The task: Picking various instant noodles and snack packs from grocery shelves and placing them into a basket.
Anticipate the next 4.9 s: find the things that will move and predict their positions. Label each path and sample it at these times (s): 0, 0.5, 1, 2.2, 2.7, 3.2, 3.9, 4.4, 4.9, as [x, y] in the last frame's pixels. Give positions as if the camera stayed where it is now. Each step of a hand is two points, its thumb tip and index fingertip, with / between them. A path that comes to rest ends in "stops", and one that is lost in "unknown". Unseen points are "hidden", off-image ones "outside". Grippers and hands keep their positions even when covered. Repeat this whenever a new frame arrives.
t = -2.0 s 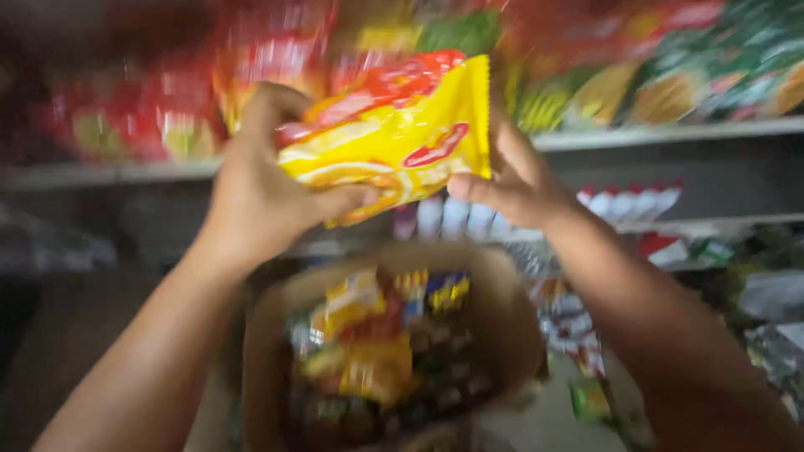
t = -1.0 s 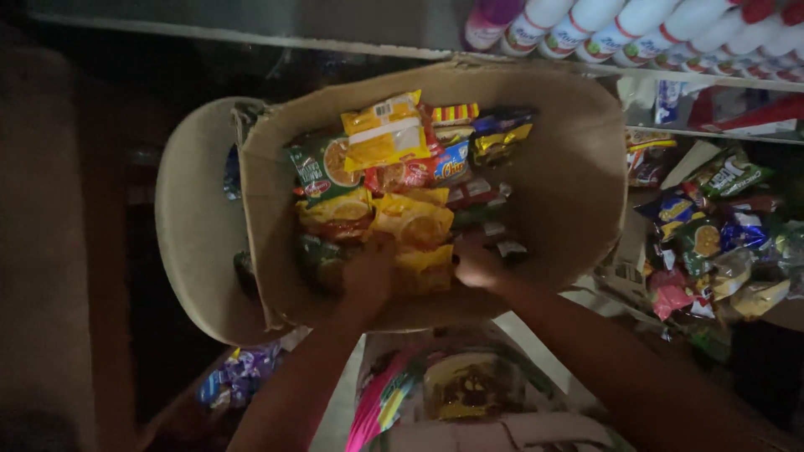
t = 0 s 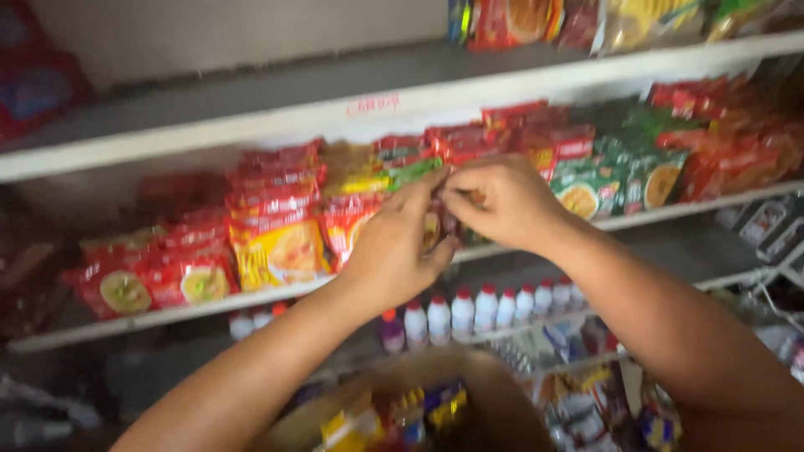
blue fish cracker packs: [460, 19] [460, 19] outside outside hidden hidden outside outside [497, 413]
red-orange snack pack: [513, 19] [513, 19] [521, 20] [524, 8] [449, 38] [434, 270] outside outside outside
left hand: [451, 245]/[443, 171] [483, 31]/outside outside outside unknown
right hand: [448, 203]/[447, 196] [539, 29]/[530, 16] [548, 10]/outside [526, 26]/outside [483, 55]/[516, 29] [427, 297]/[446, 242] outside outside [522, 412]/[520, 417]

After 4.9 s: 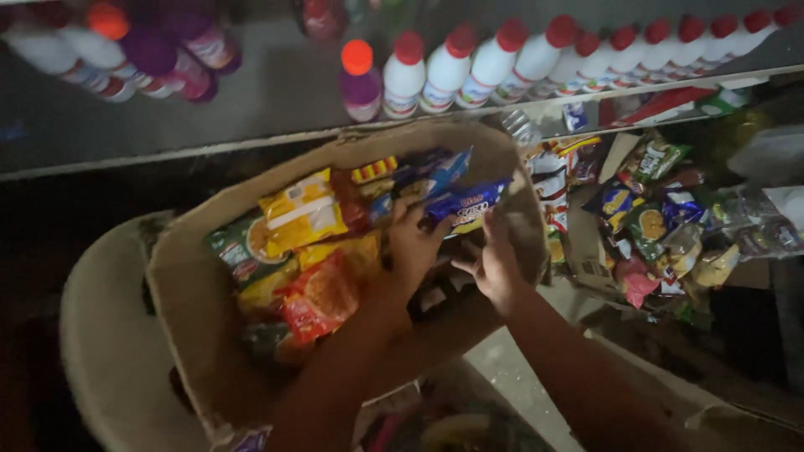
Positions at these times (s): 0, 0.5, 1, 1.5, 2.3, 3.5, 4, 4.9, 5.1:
blue fish cracker packs: [459, 205] [462, 196] hidden hidden hidden hidden hidden [490, 192] [490, 192]
cream Potato Fries bag bunched with dark and red packs: hidden hidden hidden hidden hidden hidden hidden [470, 211] [428, 229]
left hand: [450, 218]/[433, 202] [442, 230]/[428, 201] [498, 220]/[513, 184] unknown
right hand: [488, 213]/[481, 210] [474, 217]/[470, 215] [494, 183]/[486, 169] unknown

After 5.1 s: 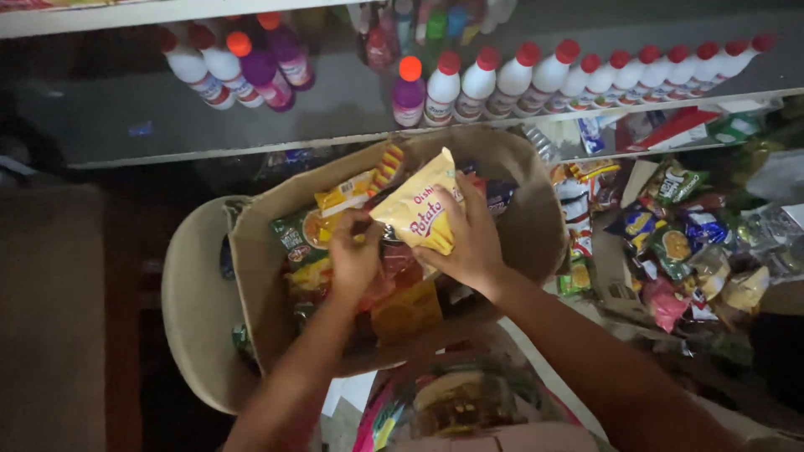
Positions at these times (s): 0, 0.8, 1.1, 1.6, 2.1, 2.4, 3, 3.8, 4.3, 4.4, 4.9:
cream Potato Fries bag bunched with dark and red packs: [417, 207] [421, 207] [417, 217] [422, 263] stops
left hand: [378, 223]/[371, 218] [412, 247]/[414, 219] [408, 267]/[416, 237] [419, 164]/[404, 102] unknown
right hand: [416, 251]/[440, 187] [421, 234]/[434, 186] [418, 245]/[432, 194] [426, 135]/[420, 118] unknown

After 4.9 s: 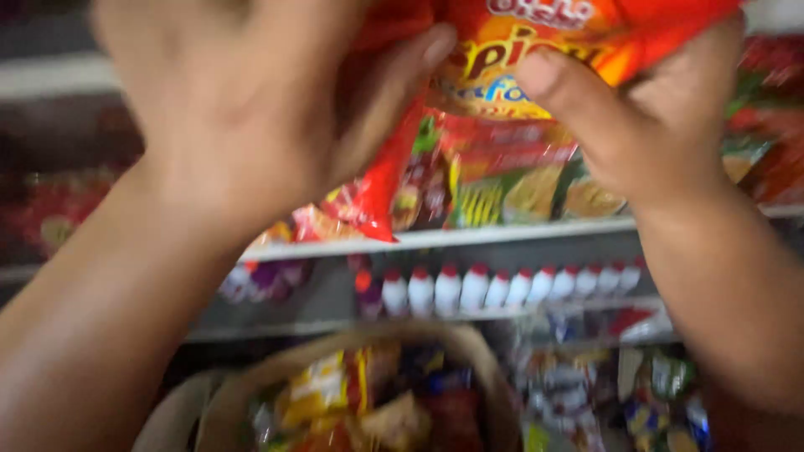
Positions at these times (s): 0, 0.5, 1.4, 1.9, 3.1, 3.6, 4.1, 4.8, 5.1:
red Oishi spicy seafood packs: [490, 69] [334, 341] [397, 387] [360, 417] stops
green Chicharron bag bunched with yellow packs: hidden hidden hidden hidden outside outside outside outside [455, 161]
left hand: [388, 84]/[395, 10] [325, 342]/[309, 298] [393, 416]/[392, 397] [406, 327]/[409, 300] outside outside outside unknown
right hand: [543, 72]/[574, 10] [357, 339]/[364, 304] [427, 400]/[415, 376] [422, 278]/[420, 247] outside outside outside outside [426, 230]/[579, 83]

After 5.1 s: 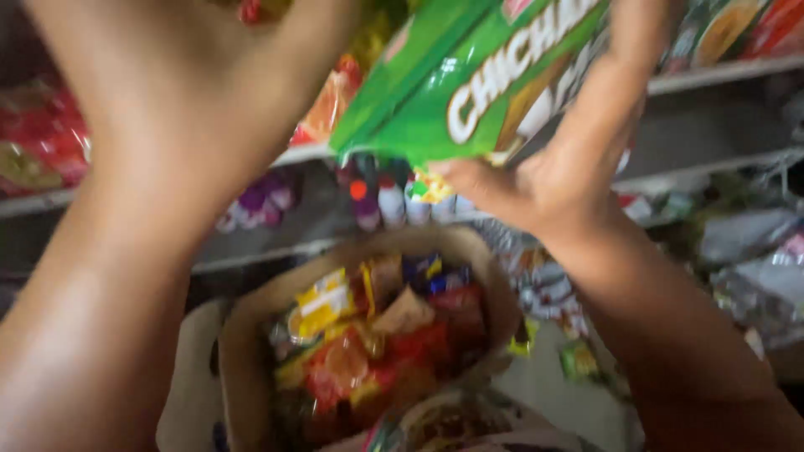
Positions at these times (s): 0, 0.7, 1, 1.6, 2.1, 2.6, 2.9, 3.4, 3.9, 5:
green Chicharron bag bunched with yellow packs: [484, 82] [434, 302] [435, 291] [424, 291] [433, 284] stops
right hand: [442, 166]/outside [416, 328]/[448, 277] [415, 306]/[447, 265] [408, 323]/[416, 275] [477, 147]/[483, 90] outside outside outside outside unknown

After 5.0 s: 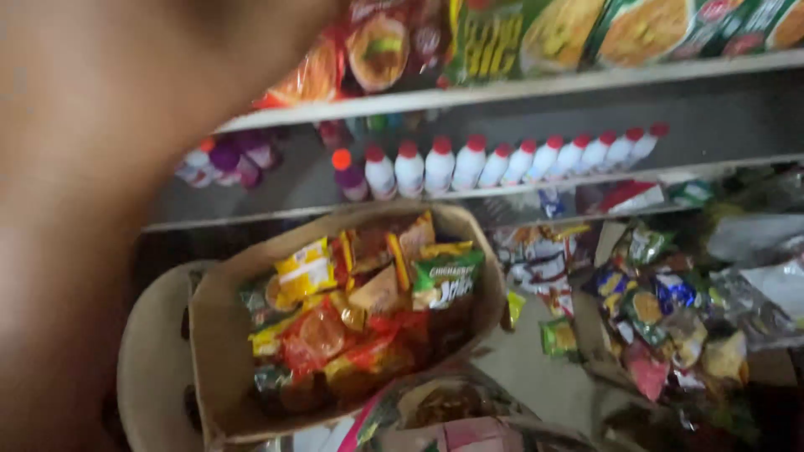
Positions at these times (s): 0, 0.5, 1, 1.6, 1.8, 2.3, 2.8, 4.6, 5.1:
blue and green fish cracker pack: hidden [364, 298] [381, 328] [395, 339] stops
red and yellow striped Oishi pack: hidden [419, 278] [426, 324] [450, 321] [450, 321] [450, 321] [450, 321] [450, 321] hidden
cream Potato Fries bag bunched with navy Piattos bag: outside outside outside outside outside outside outside outside [379, 229]

